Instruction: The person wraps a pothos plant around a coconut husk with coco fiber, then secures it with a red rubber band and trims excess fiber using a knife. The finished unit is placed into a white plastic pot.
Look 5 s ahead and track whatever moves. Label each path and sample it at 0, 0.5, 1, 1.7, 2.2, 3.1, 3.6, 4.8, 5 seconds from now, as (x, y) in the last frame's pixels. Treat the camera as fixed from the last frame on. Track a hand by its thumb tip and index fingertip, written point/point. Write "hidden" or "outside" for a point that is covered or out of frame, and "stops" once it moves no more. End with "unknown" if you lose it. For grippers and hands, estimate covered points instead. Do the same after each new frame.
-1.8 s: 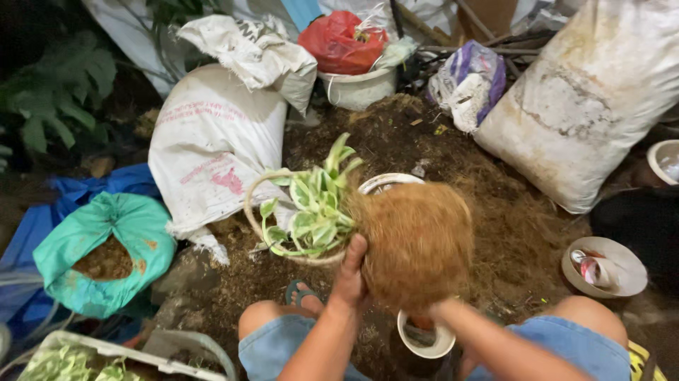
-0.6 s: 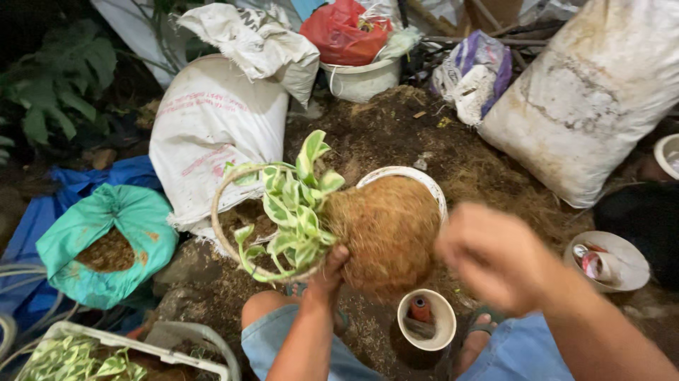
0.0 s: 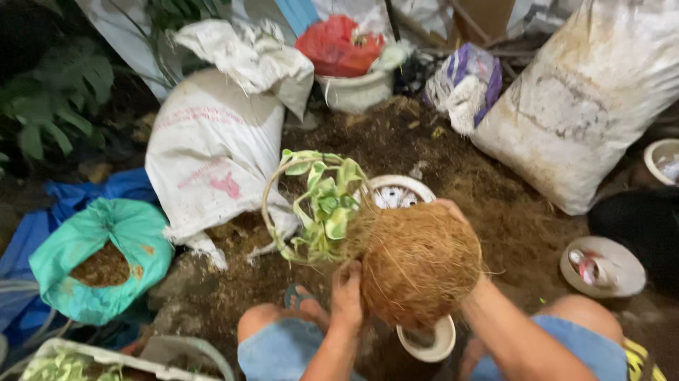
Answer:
coco fiber ball with pothos plant and hoop: (406, 256) (402, 271) (390, 284) (369, 265) (377, 256) (385, 265) (369, 233) (392, 264) (360, 237)
left hand: (354, 261)/(366, 252) (349, 268)/(376, 263) (354, 278)/(378, 264) (328, 270)/(352, 245) (338, 265)/(357, 240) (354, 276)/(354, 239) (342, 256)/(351, 230) (339, 269)/(374, 244) (313, 248)/(343, 222)
right hand: (429, 202)/(424, 201) (451, 221)/(447, 218) (451, 239)/(452, 238) (387, 304)/(384, 302) (472, 277)/(463, 274) (454, 226)/(446, 221) (385, 363)/(384, 360) (411, 196)/(407, 196) (379, 286)/(376, 283)

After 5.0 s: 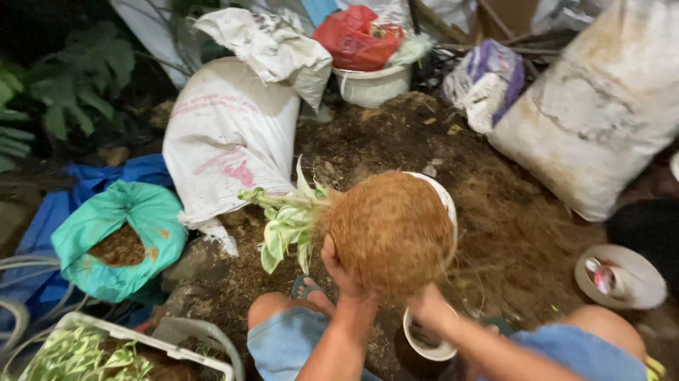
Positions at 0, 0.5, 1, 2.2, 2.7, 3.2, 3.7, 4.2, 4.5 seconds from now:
coco fiber ball with pothos plant and hoop: (377, 229) (404, 256) (371, 226) (401, 254) (389, 253) (415, 268) (408, 276) (378, 237) (389, 272)
left hand: (328, 237)/(360, 213) (355, 251)/(391, 230) (325, 233)/(357, 208) (349, 244)/(385, 229) (343, 242)/(377, 234) (363, 256)/(382, 256) (363, 273)/(384, 251) (331, 242)/(362, 222) (336, 256)/(371, 239)
right hand: (392, 280)/(389, 276) (450, 198)/(448, 198) (420, 353)/(416, 345) (401, 238)/(397, 237) (458, 277)/(453, 274) (461, 209)/(453, 210) (443, 222)/(437, 222) (433, 361)/(433, 356) (432, 212)/(429, 210)

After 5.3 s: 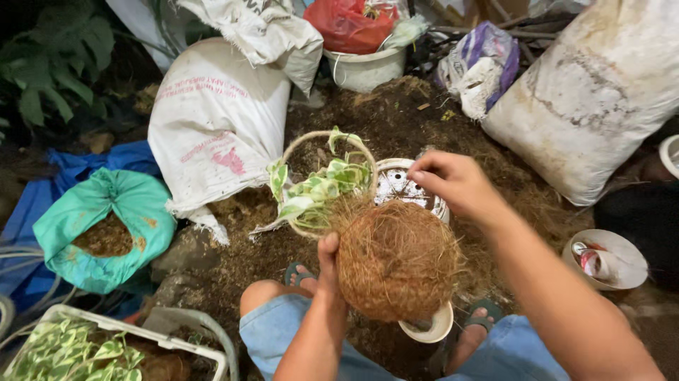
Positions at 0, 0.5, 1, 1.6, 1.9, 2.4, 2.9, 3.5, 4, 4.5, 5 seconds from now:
coco fiber ball with pothos plant and hoop: (385, 251) (364, 227) (392, 260) (385, 271) (406, 272) (404, 280) (380, 247) (383, 257) (379, 254) (371, 246) (393, 269)
left hand: (334, 233)/(370, 219) (319, 224)/(353, 203) (341, 249)/(368, 227) (343, 256)/(367, 225) (357, 248)/(388, 239) (370, 266)/(382, 240) (337, 232)/(364, 225) (346, 224)/(373, 230) (356, 221)/(376, 227) (342, 213)/(363, 220) (367, 231)/(387, 238)
right hand: (417, 180)/(411, 179) (413, 336)/(406, 329) (401, 228)/(397, 223) (446, 248)/(434, 243) (423, 209)/(415, 210) (426, 224)/(421, 221) (398, 321)/(391, 312) (396, 231)/(388, 222) (439, 279)/(426, 273) (393, 334)/(390, 328) (418, 224)/(414, 223)

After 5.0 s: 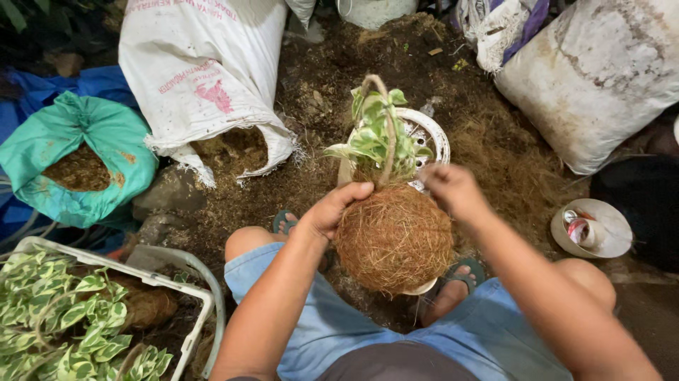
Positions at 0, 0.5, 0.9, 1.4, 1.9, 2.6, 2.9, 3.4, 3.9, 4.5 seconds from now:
coco fiber ball with pothos plant and hoop: (393, 225) (378, 210) (390, 212) (395, 216) (403, 209) (405, 216) (389, 196) (404, 233) (403, 216) (390, 202)
left hand: (369, 184)/(389, 193) (355, 173)/(375, 183) (359, 173)/(383, 183) (378, 182)/(390, 188) (367, 172)/(394, 180) (375, 180)/(394, 184) (364, 167)/(375, 170) (367, 208)/(387, 188) (345, 207)/(375, 189) (340, 181)/(378, 175)
right hand: (422, 181)/(417, 180) (441, 278)/(431, 269) (395, 250)/(401, 219) (448, 206)/(439, 197) (388, 271)/(383, 266) (411, 208)/(407, 206) (391, 294)/(387, 286) (415, 197)/(412, 195) (393, 271)/(391, 251) (424, 233)/(417, 216)

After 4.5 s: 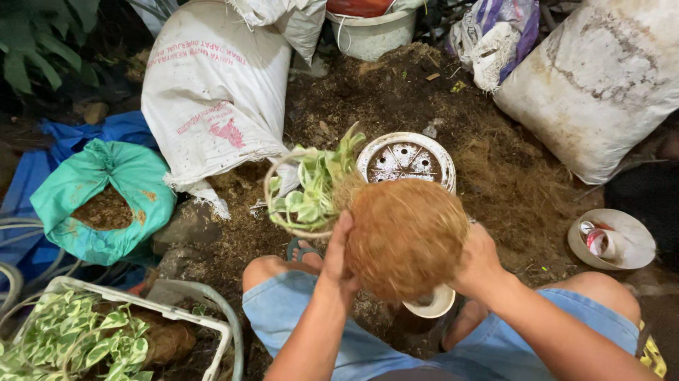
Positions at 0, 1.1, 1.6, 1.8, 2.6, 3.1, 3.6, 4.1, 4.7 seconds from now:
coco fiber ball with pothos plant and hoop: (395, 231) (381, 214) (394, 240) (383, 219) (384, 220) (408, 246) (396, 222) (402, 218) (414, 240)
left hand: (345, 213)/(381, 204) (347, 194)/(373, 192) (354, 216)/(387, 210) (349, 199)/(378, 196) (351, 203)/(376, 200) (370, 223)/(399, 216) (378, 211)/(369, 190) (354, 206)/(386, 199) (372, 223)/(402, 214)
right hand: (431, 259)/(423, 243) (430, 338)/(419, 314) (402, 250)/(396, 227) (409, 316)/(402, 308) (399, 321)/(393, 312) (413, 201)/(408, 200) (442, 276)/(433, 265) (403, 280)/(398, 275) (429, 170)/(423, 166)

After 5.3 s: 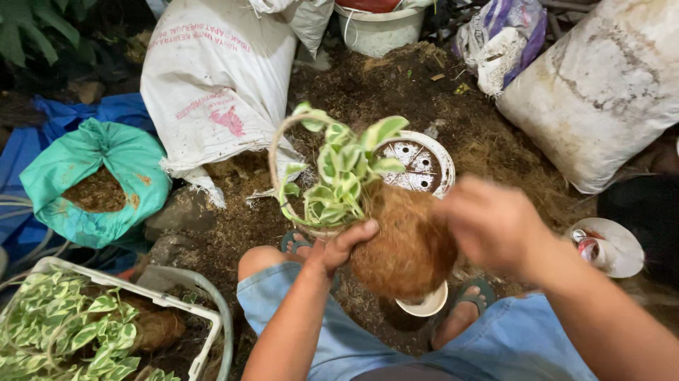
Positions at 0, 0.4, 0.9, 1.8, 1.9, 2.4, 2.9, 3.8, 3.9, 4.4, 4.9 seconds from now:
coco fiber ball with pothos plant and hoop: (393, 231) (376, 222) (382, 246) (381, 241) (374, 235) (365, 235) (363, 227) (355, 217) (361, 221) (385, 232) (429, 211)
left hand: (370, 228)/(373, 204) (331, 204)/(359, 194) (355, 217)/(378, 207) (346, 210)/(378, 206) (338, 206)/(369, 199) (332, 207)/(366, 200) (327, 201)/(361, 191) (320, 186)/(358, 180) (325, 189)/(364, 185) (342, 216)/(370, 202) (443, 206)/(440, 151)
right hand: (458, 221)/(442, 212) (389, 269)/(386, 257) (417, 202)/(412, 196) (403, 196)/(396, 190) (390, 235)/(383, 226) (444, 246)/(429, 238) (386, 317)/(380, 309) (411, 324)/(403, 315) (438, 304)/(428, 293) (389, 269)/(390, 254) (484, 180)/(439, 174)

